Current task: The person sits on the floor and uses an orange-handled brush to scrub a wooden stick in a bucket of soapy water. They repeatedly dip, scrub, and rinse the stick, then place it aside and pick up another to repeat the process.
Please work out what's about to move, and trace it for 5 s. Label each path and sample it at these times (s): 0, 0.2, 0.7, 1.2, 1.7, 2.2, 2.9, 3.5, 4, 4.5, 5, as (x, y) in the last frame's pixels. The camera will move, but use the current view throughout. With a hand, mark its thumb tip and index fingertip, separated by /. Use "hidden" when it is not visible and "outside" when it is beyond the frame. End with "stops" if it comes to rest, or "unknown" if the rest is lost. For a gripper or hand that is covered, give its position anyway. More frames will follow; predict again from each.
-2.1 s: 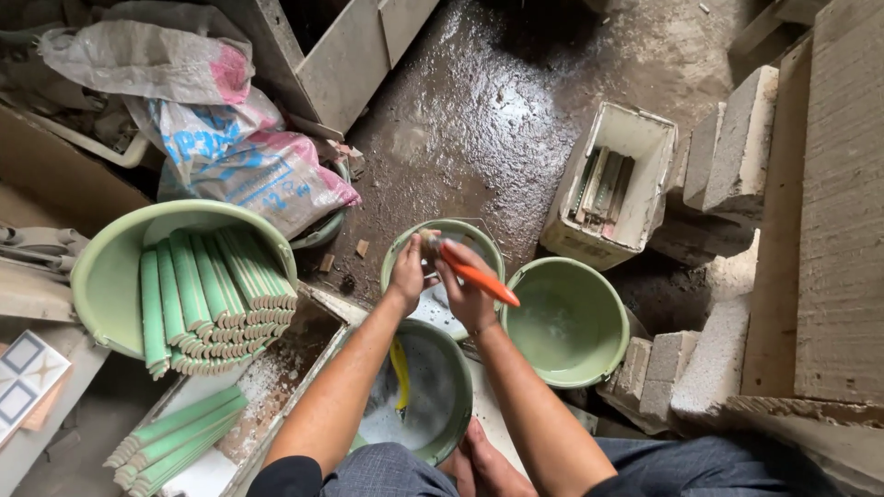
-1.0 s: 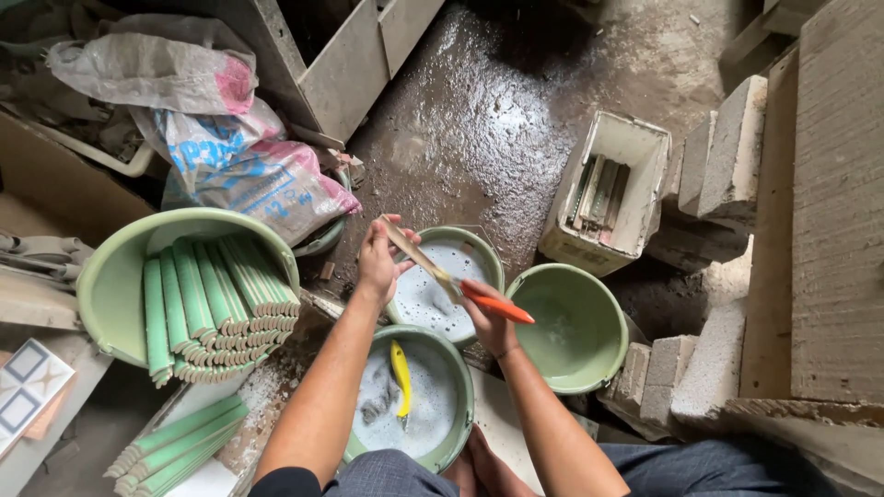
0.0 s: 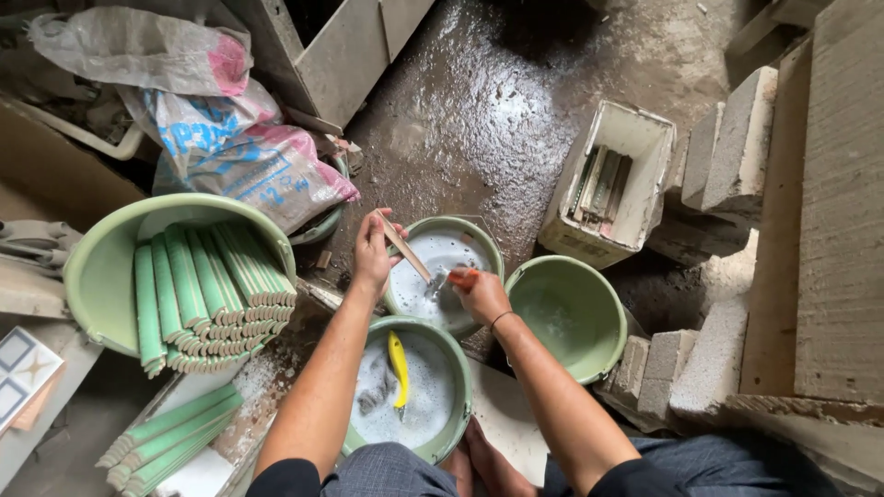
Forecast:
orange-handled paintbrush: (453, 280) (456, 282) (474, 263) (467, 256) (468, 271) (464, 281) (469, 284) (472, 269) (467, 268) (458, 281) (464, 268)
narrow tan stick: (405, 248) (407, 252) (437, 270) (435, 268) (436, 268) (430, 259) (434, 269) (438, 270) (431, 263) stops
left hand: (368, 215)/(387, 211) (373, 218)/(390, 214) (404, 224)/(429, 222) (413, 226)/(428, 224) (408, 223)/(430, 220) (399, 220)/(424, 218) (414, 230)/(434, 230) (427, 238)/(440, 239) (416, 226)/(431, 227) (395, 217)/(423, 219) (398, 222)/(434, 222)
right hand: (449, 286)/(446, 273) (449, 289)/(448, 273) (445, 259)/(451, 235) (438, 251)/(446, 229) (442, 264)/(447, 245) (441, 276)/(449, 257) (444, 275)/(453, 257) (446, 260)/(458, 239) (439, 258)/(450, 237) (430, 273)/(438, 253) (435, 261)/(441, 243)

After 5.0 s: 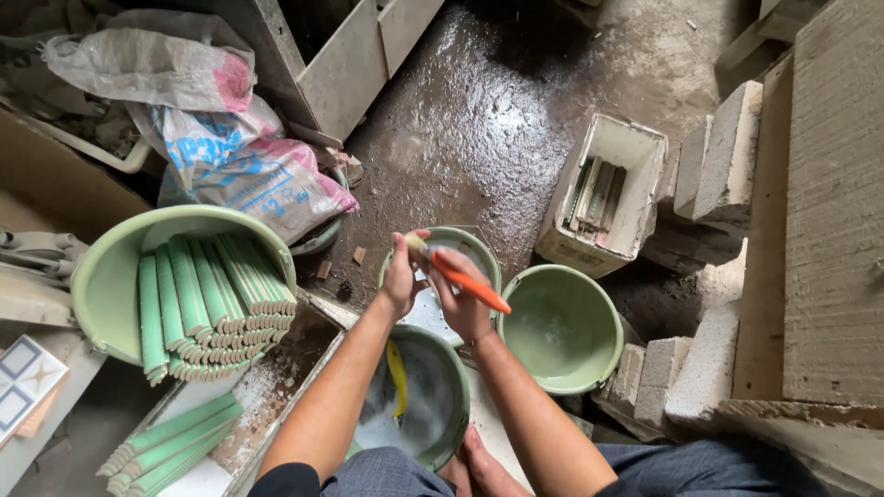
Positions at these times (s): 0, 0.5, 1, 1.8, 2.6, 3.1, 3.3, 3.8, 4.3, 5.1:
orange-handled paintbrush: (457, 276) (461, 296) (469, 293) (465, 292) (465, 278) (471, 294) (493, 295) (500, 286) (502, 269) (495, 277)
narrow tan stick: (424, 272) (420, 264) (413, 255) (424, 264) (430, 270) (405, 252) (400, 249) (436, 262) (435, 269) (430, 267)
left hand: (393, 232)/(429, 232) (378, 229)/(421, 233) (381, 222)/(407, 225) (397, 229)/(421, 226) (403, 235)/(422, 228) (356, 222)/(378, 223) (341, 218)/(361, 217) (415, 257)/(390, 230) (438, 272)/(447, 260) (428, 270)/(434, 266)
right hand: (429, 269)/(434, 251) (438, 293)/(442, 273) (448, 290)/(452, 272) (443, 287)/(449, 268) (433, 271)/(439, 251) (449, 289)/(447, 274) (471, 293)/(473, 276) (482, 274)/(489, 271) (477, 261)/(482, 240) (466, 274)/(467, 256)

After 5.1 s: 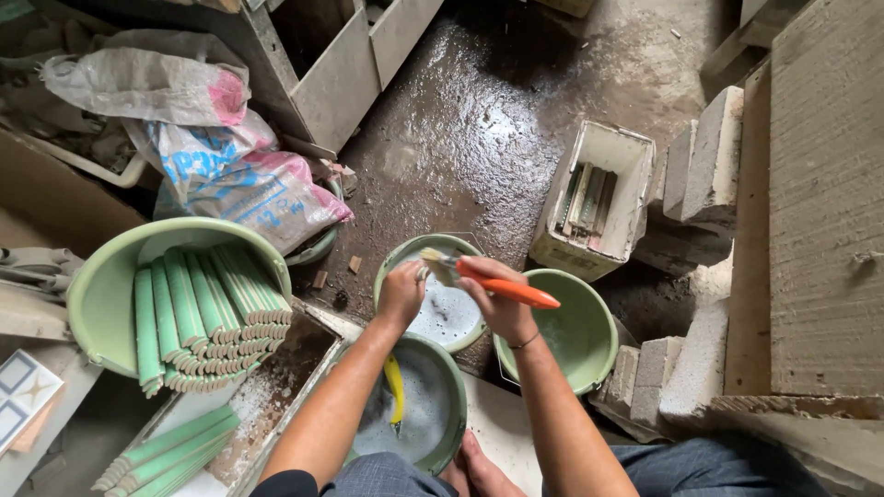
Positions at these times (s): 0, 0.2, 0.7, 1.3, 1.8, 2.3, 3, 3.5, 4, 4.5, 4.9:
orange-handled paintbrush: (488, 282) (487, 284) (472, 280) (471, 281) (466, 281) (461, 292) (463, 303) (462, 302) (498, 293) (501, 294) (520, 287)
narrow tan stick: (424, 273) (422, 273) (427, 280) (439, 293) (433, 292) (422, 277) (412, 271) (413, 270) (339, 336) (353, 347) hidden
left hand: (422, 276)/(429, 272) (426, 274)/(431, 271) (436, 280)/(436, 276) (422, 254)/(439, 240) (410, 245)/(439, 240) (382, 241)/(420, 237) (369, 236)/(408, 237) (371, 235)/(406, 235) (275, 318)/(334, 313) (369, 323)/(367, 333) (386, 299)/(383, 298)
right hand: (459, 279)/(459, 261) (461, 285)/(460, 269) (445, 281)/(448, 262) (451, 276)/(457, 256) (442, 275)/(448, 255) (433, 290)/(436, 271) (440, 297)/(441, 280) (435, 296)/(439, 276) (480, 282)/(486, 267) (481, 283)/(488, 268) (503, 273)/(513, 259)

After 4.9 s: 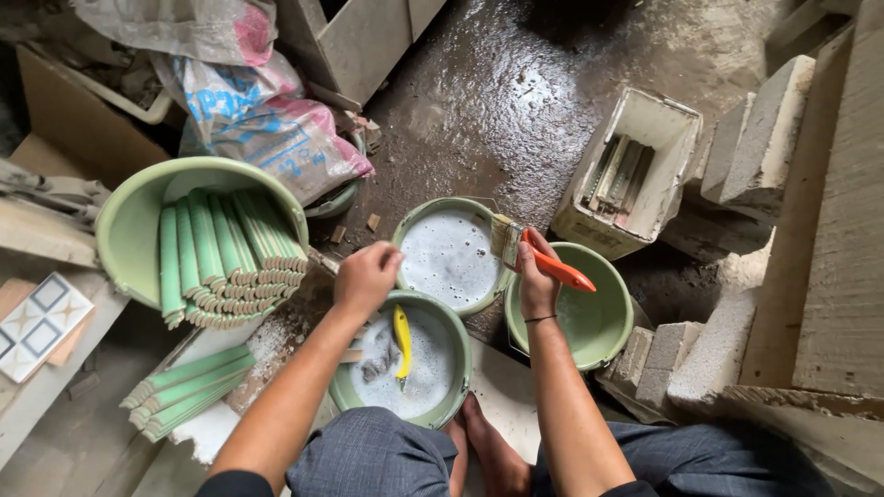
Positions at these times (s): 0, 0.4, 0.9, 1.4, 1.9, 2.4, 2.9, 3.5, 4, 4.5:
orange-handled paintbrush: (539, 258) (539, 261) (524, 262) (484, 262) (476, 240) (479, 234) (483, 231) (475, 238) (480, 238) (493, 223)
narrow tan stick: hidden hidden hidden (434, 226) (436, 258) (443, 265) (443, 266) (443, 265) (441, 263) (437, 241)
left hand: (402, 258)/(399, 257) (459, 259)/(457, 228) (481, 260)/(480, 233) (441, 223)/(436, 227) (445, 268)/(446, 266) (441, 278)/(448, 274) (440, 278)/(447, 278) (444, 276)/(450, 276) (441, 276)/(450, 272) (447, 245)/(449, 244)
right hand: (523, 242)/(534, 229) (520, 245)/(532, 231) (502, 248)/(512, 235) (470, 261)/(474, 244) (448, 255)/(446, 236) (465, 251)/(462, 234) (471, 246)/(466, 229) (460, 260)/(450, 243) (466, 258)/(459, 241) (470, 224)/(476, 211)

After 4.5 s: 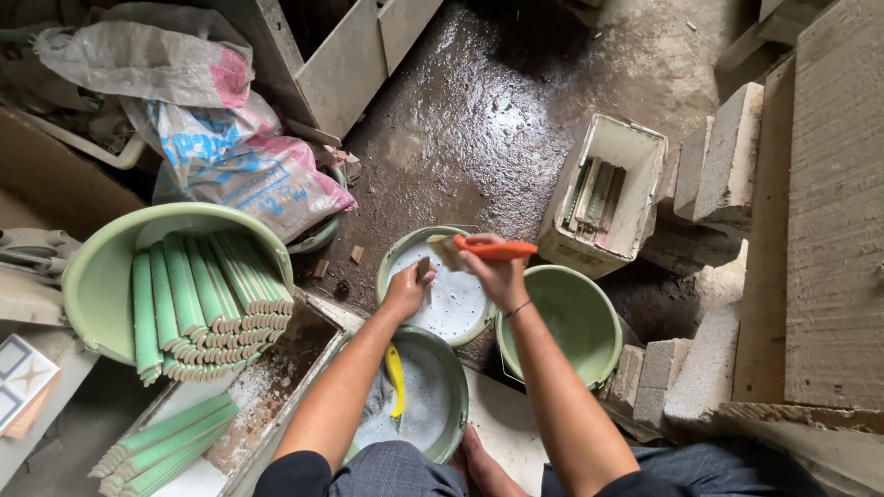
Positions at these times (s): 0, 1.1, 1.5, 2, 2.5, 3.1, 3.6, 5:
orange-handled paintbrush: (479, 251) (461, 278) (463, 271) (459, 285) (459, 300) (467, 276) (456, 275) (458, 302)
narrow tan stick: (423, 271) (433, 277) (434, 278) (427, 268) (425, 273) (433, 275) (429, 268) (408, 255)
left hand: (434, 274)/(435, 273) (416, 241)/(443, 240) (417, 239)/(442, 239) (399, 231)/(431, 229) (391, 224)/(418, 224) (417, 226)/(438, 229) (403, 227)/(431, 235) (362, 209)/(386, 211)
right hand: (457, 254)/(461, 240) (437, 271)/(442, 257) (438, 264)/(441, 249) (437, 280)/(439, 269) (440, 296)/(440, 285) (441, 267)/(445, 253) (429, 268)/(431, 255) (438, 297)/(437, 285)

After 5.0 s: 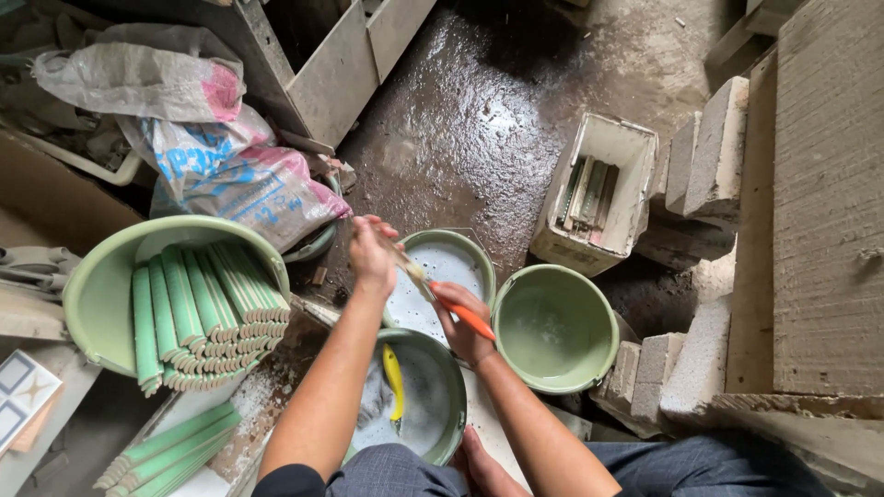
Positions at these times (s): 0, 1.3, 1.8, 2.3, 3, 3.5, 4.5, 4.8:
orange-handled paintbrush: (450, 304) (449, 283) (453, 298) (452, 295) (449, 283) (447, 303) (451, 296) (452, 306)
narrow tan stick: (401, 260) (417, 268) (412, 269) (415, 275) (419, 271) (407, 263) (407, 256) (396, 255)
left hand: (353, 216)/(377, 217) (375, 233)/(416, 227) (360, 226)/(403, 226) (367, 234)/(407, 235) (380, 231)/(421, 232) (365, 226)/(406, 230) (368, 223)/(400, 226) (343, 213)/(366, 210)
right hand: (431, 300)/(429, 288) (426, 282)/(426, 270) (432, 294)/(431, 285) (432, 288)/(430, 281) (426, 277)/(424, 267) (430, 297)/(426, 288) (433, 288)/(430, 282) (436, 303)/(434, 296)

